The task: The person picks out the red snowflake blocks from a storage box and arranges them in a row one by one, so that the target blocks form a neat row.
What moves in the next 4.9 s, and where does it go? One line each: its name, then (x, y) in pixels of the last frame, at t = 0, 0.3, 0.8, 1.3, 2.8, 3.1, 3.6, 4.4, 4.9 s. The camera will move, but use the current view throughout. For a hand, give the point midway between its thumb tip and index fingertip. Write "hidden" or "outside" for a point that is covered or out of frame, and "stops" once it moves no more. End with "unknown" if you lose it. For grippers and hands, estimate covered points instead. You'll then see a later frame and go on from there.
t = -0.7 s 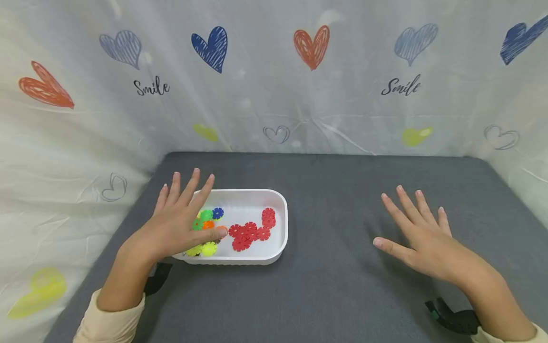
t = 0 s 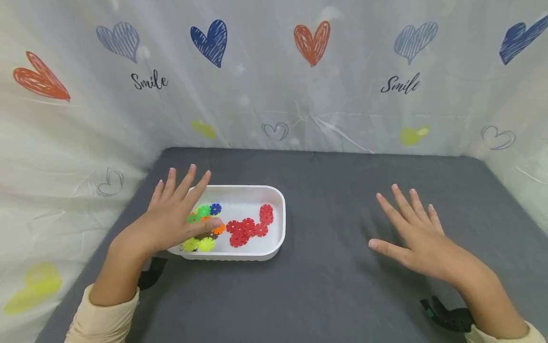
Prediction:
right hand: (375, 218) (369, 217) (346, 215) (314, 220) (229, 239) (230, 238) (233, 236) (235, 222) (245, 212)

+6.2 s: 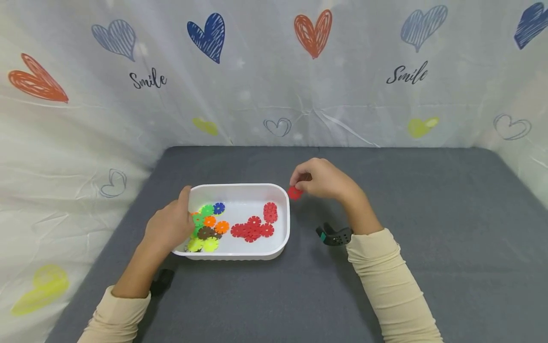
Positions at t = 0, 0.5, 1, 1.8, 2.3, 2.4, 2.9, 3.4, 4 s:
red snowflake block: (295, 192) (298, 204) (301, 206) stops
right hand: (294, 188) (297, 199) (301, 202) (274, 185) (263, 224) (263, 224) (262, 221) (259, 219) (261, 211)

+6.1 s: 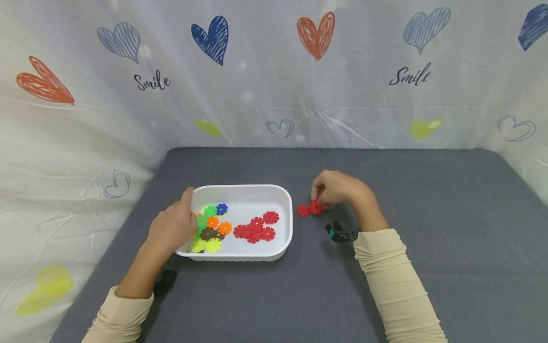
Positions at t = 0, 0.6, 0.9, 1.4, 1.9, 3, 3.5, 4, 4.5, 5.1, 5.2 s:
right hand: (319, 201) (318, 206) (317, 208) (315, 211) (314, 209) (312, 210) (310, 214) (307, 213) (301, 213) (303, 193) (299, 188)

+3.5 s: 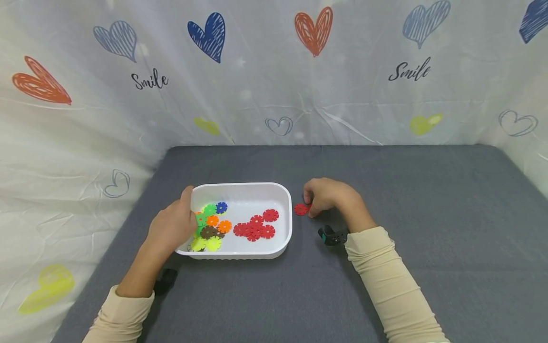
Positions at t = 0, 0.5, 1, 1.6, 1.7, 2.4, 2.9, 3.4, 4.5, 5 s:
right hand: (310, 211) (306, 210) (301, 210) (302, 190) (298, 186) (246, 230) (248, 239) (250, 236) (270, 235) (261, 233)

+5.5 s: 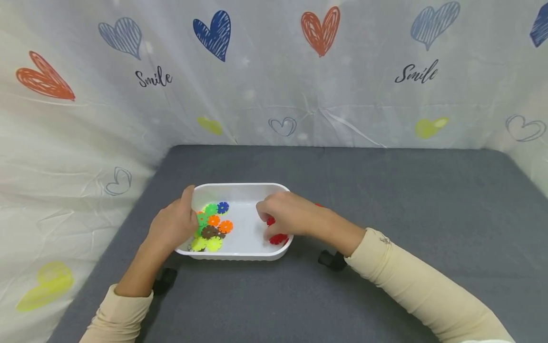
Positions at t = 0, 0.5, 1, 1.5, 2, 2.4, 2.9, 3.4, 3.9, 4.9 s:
red snowflake block: hidden (273, 218) (278, 215) (291, 206) (309, 205) (324, 205) (332, 210) stops
right hand: (265, 231) (267, 229) (268, 222) (280, 214) (298, 210) (314, 209) (322, 212) (326, 213) (324, 209) (265, 233)

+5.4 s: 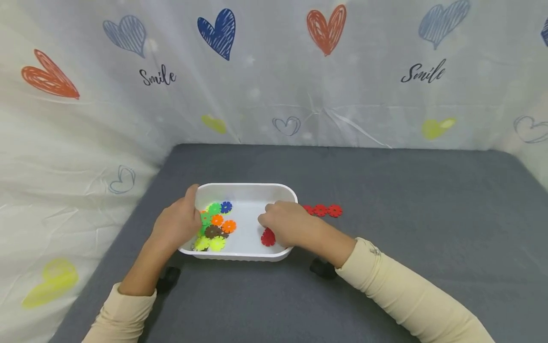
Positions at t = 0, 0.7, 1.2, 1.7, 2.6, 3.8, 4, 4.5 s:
red snowflake block: hidden (264, 231) (262, 225) (261, 212) (285, 204) (335, 198) (342, 200) (352, 211)
right hand: (273, 235) (266, 234) (262, 229) (262, 217) (290, 207) (342, 200) (348, 201) (356, 210)

